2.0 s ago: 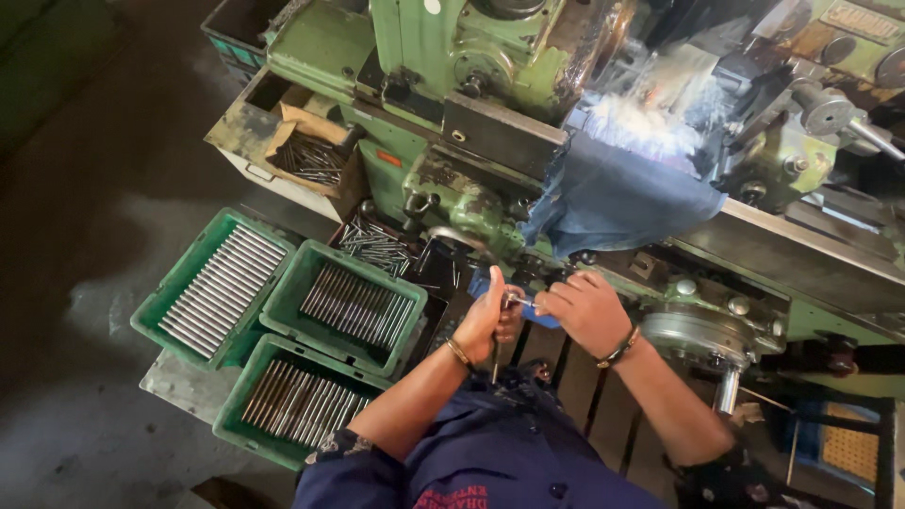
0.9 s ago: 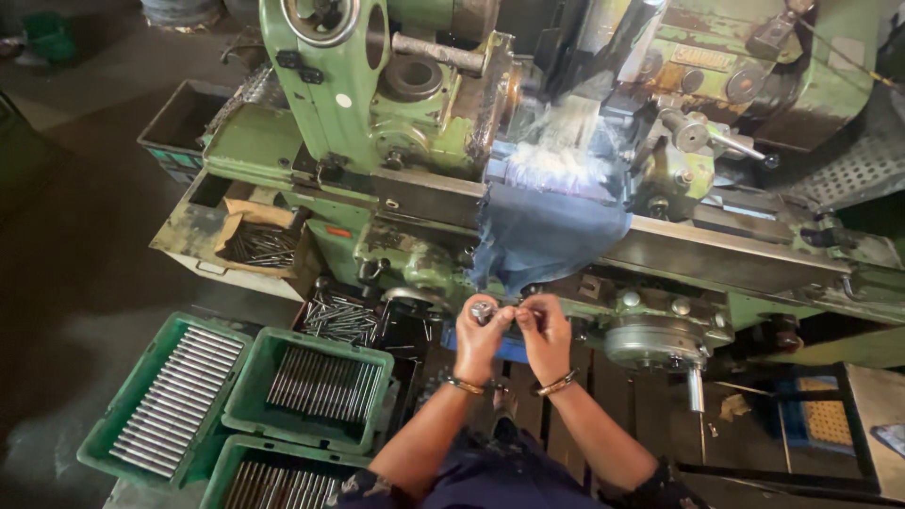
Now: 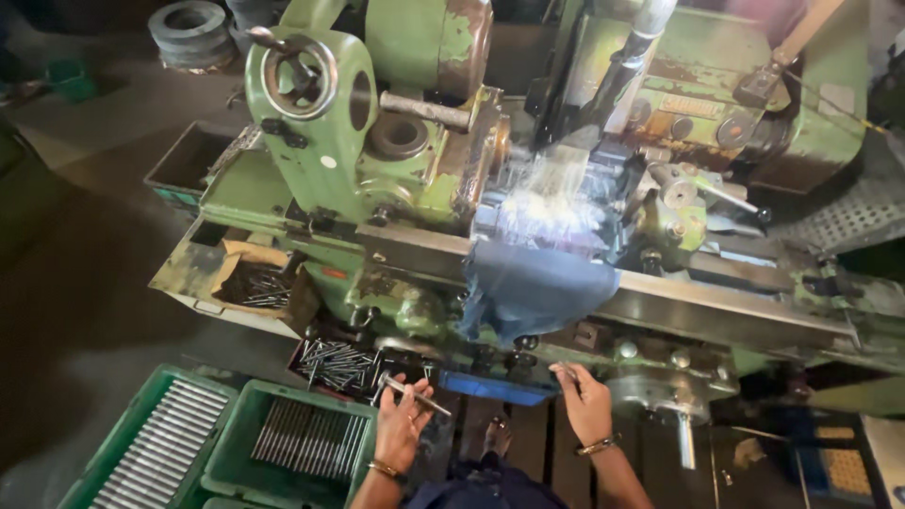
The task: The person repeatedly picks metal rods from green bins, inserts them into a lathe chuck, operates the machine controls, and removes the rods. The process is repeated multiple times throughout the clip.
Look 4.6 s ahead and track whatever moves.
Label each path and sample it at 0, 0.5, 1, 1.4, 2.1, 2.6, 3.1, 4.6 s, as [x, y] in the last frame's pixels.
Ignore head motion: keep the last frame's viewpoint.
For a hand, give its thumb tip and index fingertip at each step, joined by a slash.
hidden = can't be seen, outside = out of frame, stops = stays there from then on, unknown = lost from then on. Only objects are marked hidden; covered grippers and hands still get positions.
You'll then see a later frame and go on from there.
steel rod: [417, 396] [555, 216] [577, 177] [577, 179] [576, 177] [578, 178] [575, 173] [562, 173]
steel rod: hidden [569, 167] [569, 167] [569, 167] [569, 167] [569, 167] [577, 187] [564, 195]
ring-shaped metal drive dog: [383, 383] [526, 185] [553, 172] [552, 172] [550, 172] [550, 172] [548, 165] [537, 167]
left hand: [410, 388]/[406, 375] [555, 205]/[549, 203] [570, 166]/[573, 176] [569, 167]/[573, 175] [569, 166]/[572, 175] [569, 167]/[572, 175] [565, 161]/[567, 168] [553, 162]/[552, 165]
right hand: [562, 371]/[559, 365] [766, 256]/[762, 244] [741, 204]/[747, 203] [741, 203]/[748, 205] [742, 202]/[748, 204] [741, 202]/[748, 204] [740, 209]/[746, 204] [736, 216]/[738, 209]

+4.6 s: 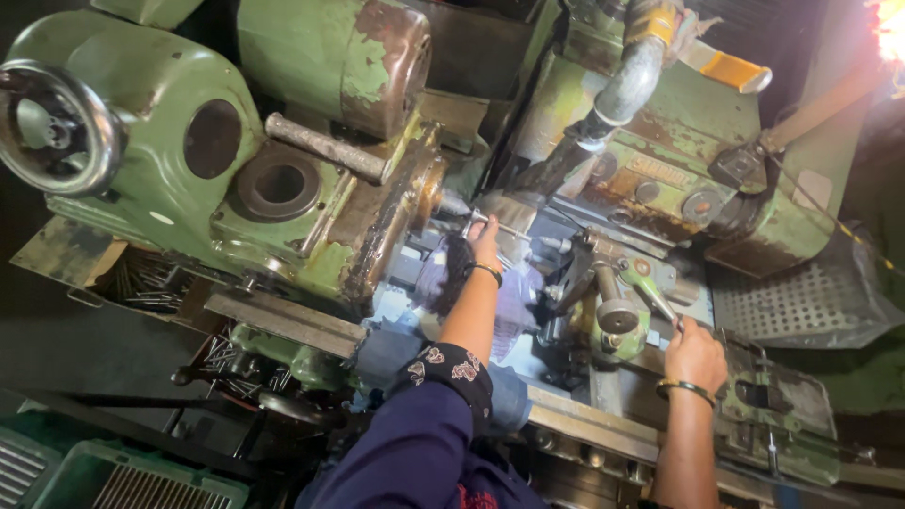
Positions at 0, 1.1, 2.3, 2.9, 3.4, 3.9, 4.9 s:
steel rod: [498, 256] [495, 254] [576, 362] [412, 453] [302, 494] outside [228, 504]
ring-shaped metal drive dog: hidden hidden [544, 313] [408, 397] [318, 471] outside [260, 475]
tailstock lever with black knob: [656, 298] [651, 297] [677, 305] [677, 305] [677, 305] [677, 305] hidden
left hand: [493, 213]/[493, 214] [493, 212]/[497, 216] [555, 318]/[556, 302] [425, 419]/[414, 381] [332, 475]/[316, 468] outside [263, 486]/[266, 468]
right hand: [674, 331]/[679, 322] [677, 332]/[680, 328] [647, 486]/[658, 476] [569, 469]/[563, 464] [372, 448]/[353, 452] [315, 485]/[313, 508] [307, 458]/[309, 454]

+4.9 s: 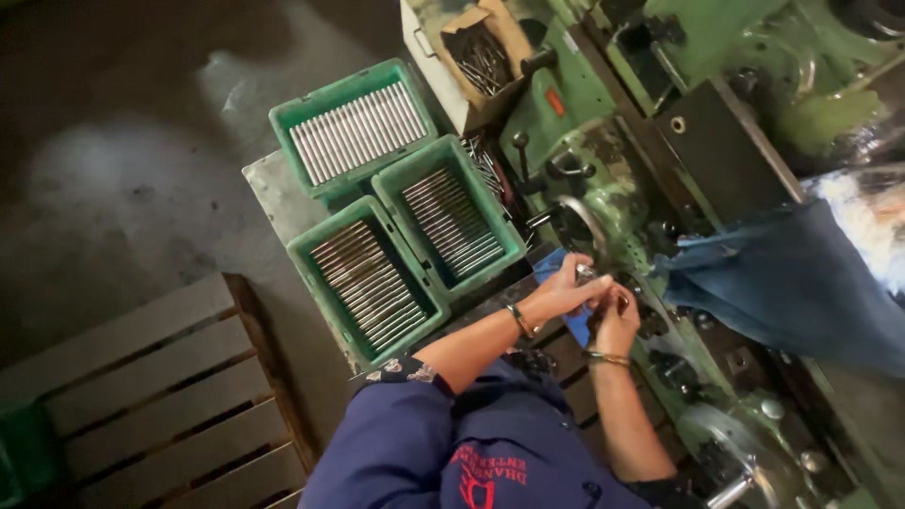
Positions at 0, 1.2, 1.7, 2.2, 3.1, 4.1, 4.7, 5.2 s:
steel rod: [580, 274] [444, 234] hidden hidden hidden hidden hidden hidden
steel rod: hidden hidden hidden [364, 262] [494, 231] [584, 363] [597, 323] [574, 367]
ring-shaped metal drive dog: [587, 273] [627, 321] [600, 294] [558, 281] [616, 318] [621, 348] [629, 358] [610, 338]
left hand: [602, 282]/[587, 272] [428, 214]/[424, 231] [441, 221]/[426, 215] [364, 266]/[362, 264] [481, 184]/[495, 205] [625, 311]/[627, 354] [636, 350]/[627, 351] [631, 344]/[615, 346]
right hand: [613, 288]/[607, 286] [652, 336]/[647, 332] [627, 305]/[622, 302] [590, 291]/[582, 288] [641, 339]/[632, 332] [631, 376]/[636, 368] [643, 386]/[621, 393] [640, 379]/[649, 373]

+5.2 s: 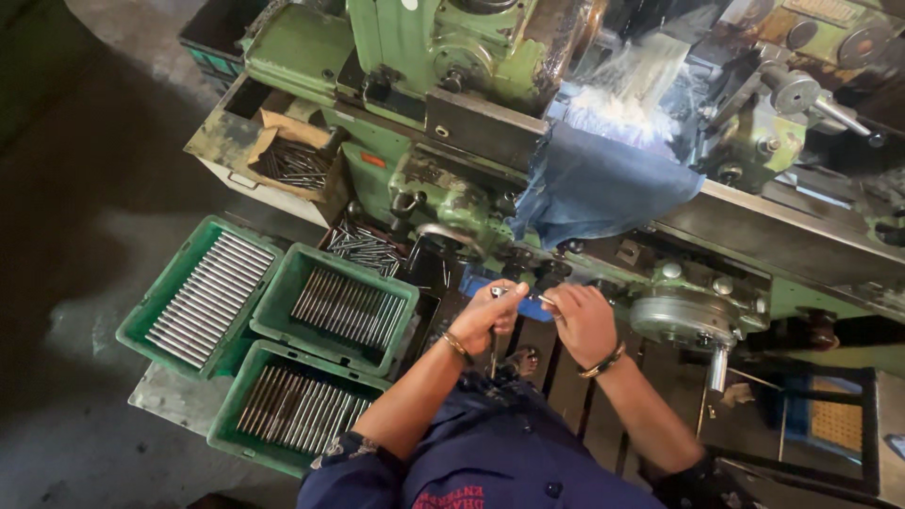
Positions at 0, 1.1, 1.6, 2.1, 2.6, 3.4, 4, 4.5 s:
steel rod: hidden [659, 66] [659, 66] [659, 66] [659, 66] [659, 66] [664, 90] [661, 100]
steel rod: [495, 335] [504, 346] [512, 294] [508, 299] [624, 149] [669, 94] [662, 81] [658, 79]
ring-shaped metal drive dog: hidden hidden [634, 55] [634, 55] [634, 55] [634, 55] [634, 70] [635, 75]
ring-shaped metal drive dog: [503, 293] [512, 299] [515, 277] [499, 257] [608, 119] [637, 86] [632, 71] [628, 72]
tailstock lever with black knob: [844, 117] [844, 117] [844, 117] [844, 117] [844, 117] [823, 131] [822, 137] [822, 127]
left hand: [522, 286]/[515, 296] [530, 298]/[522, 312] [542, 278]/[527, 281] [509, 262]/[504, 268] [624, 133]/[621, 131] [661, 77]/[663, 87] [658, 58]/[657, 71] [651, 63]/[649, 72]
right hand: [543, 308]/[546, 298] [542, 315]/[552, 304] [545, 281]/[556, 279] [596, 251]/[596, 250] [888, 158]/[886, 153] [855, 144]/[859, 152] [858, 142]/[860, 150] [852, 144]/[854, 158]

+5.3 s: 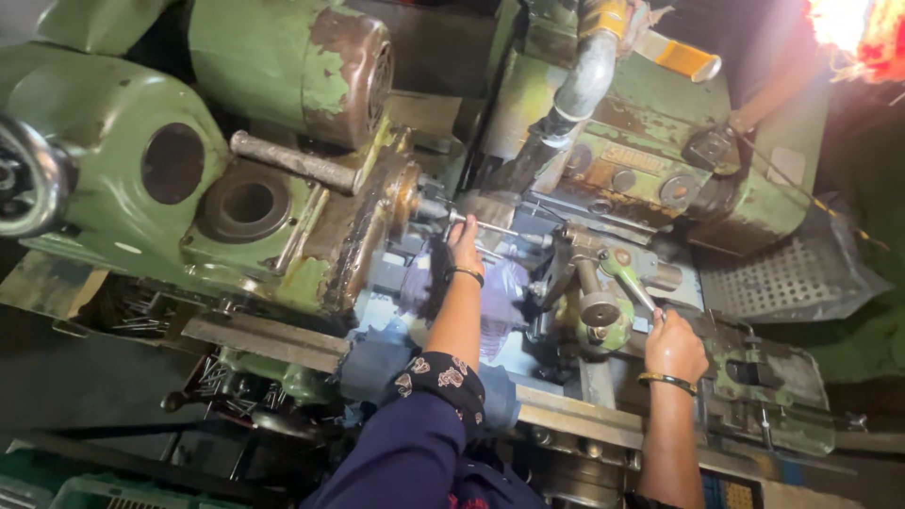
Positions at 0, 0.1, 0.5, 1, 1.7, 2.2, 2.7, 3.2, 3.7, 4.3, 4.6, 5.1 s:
steel rod: [478, 249] [480, 246] [494, 243] [522, 256] [417, 442] outside outside outside outside [130, 494] [141, 500] hidden
ring-shaped metal drive dog: [447, 235] [447, 232] [461, 235] [484, 240] [419, 398] outside outside outside outside outside outside outside
ring-shaped metal drive dog: [452, 216] [451, 213] [454, 212] [465, 223] [490, 248] hidden hidden hidden hidden hidden hidden hidden
tailstock lever with black knob: [636, 287] [636, 285] [657, 277] [662, 287] [662, 287] [662, 287] [662, 287] hidden hidden hidden hidden hidden
left hand: [471, 216]/[473, 215] [470, 215]/[472, 216] [478, 207]/[477, 211] [504, 237]/[498, 224] [428, 418]/[414, 366] [343, 499]/[333, 489] outside outside outside/[237, 507] [155, 480]/[161, 475] [155, 472]/[155, 475] [120, 499]/outside
right hand: [657, 313]/[664, 322] [660, 312]/[667, 318] [694, 304]/[695, 294] [720, 502]/[712, 496] [646, 472]/[655, 477] [375, 459]/[358, 461] outside outside [274, 482]/[277, 475] [339, 485]/[341, 477] [349, 485]/[352, 478] [325, 488]/[328, 481]

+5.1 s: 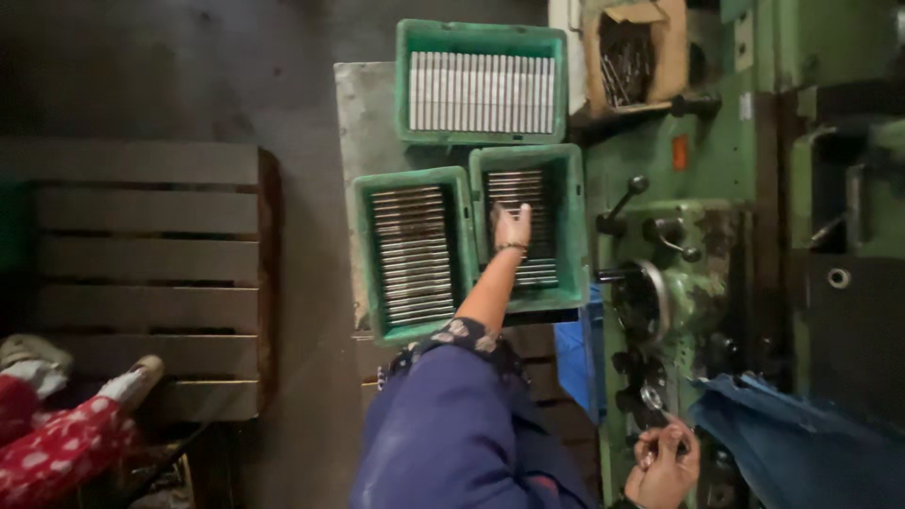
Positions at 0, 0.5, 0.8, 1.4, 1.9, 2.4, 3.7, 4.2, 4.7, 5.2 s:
steel rod: hidden [416, 224] [423, 217] [435, 192] [587, 398] [601, 428] [593, 462] [600, 478] [647, 458] [565, 387]
ring-shaped metal drive dog: [653, 400] [602, 360] [595, 363] [625, 382] [648, 402] [633, 424] [648, 461] [650, 462] [653, 457] [577, 359]
left hand: [530, 195]/[509, 197] [409, 232]/[408, 222] [412, 217]/[412, 216] [447, 202]/[440, 197] [632, 351]/[637, 379] [643, 390]/[638, 427] [663, 468]/[636, 459] [666, 475]/[648, 462] [673, 491]/[664, 467] [588, 357]/[586, 361]
right hand: [678, 428]/[670, 419] [630, 384]/[623, 375] [621, 389]/[613, 379] [647, 414]/[638, 401] [659, 434]/[655, 421] [638, 456]/[638, 443] outside [673, 502]/[686, 503] [671, 499]/[683, 502] outside

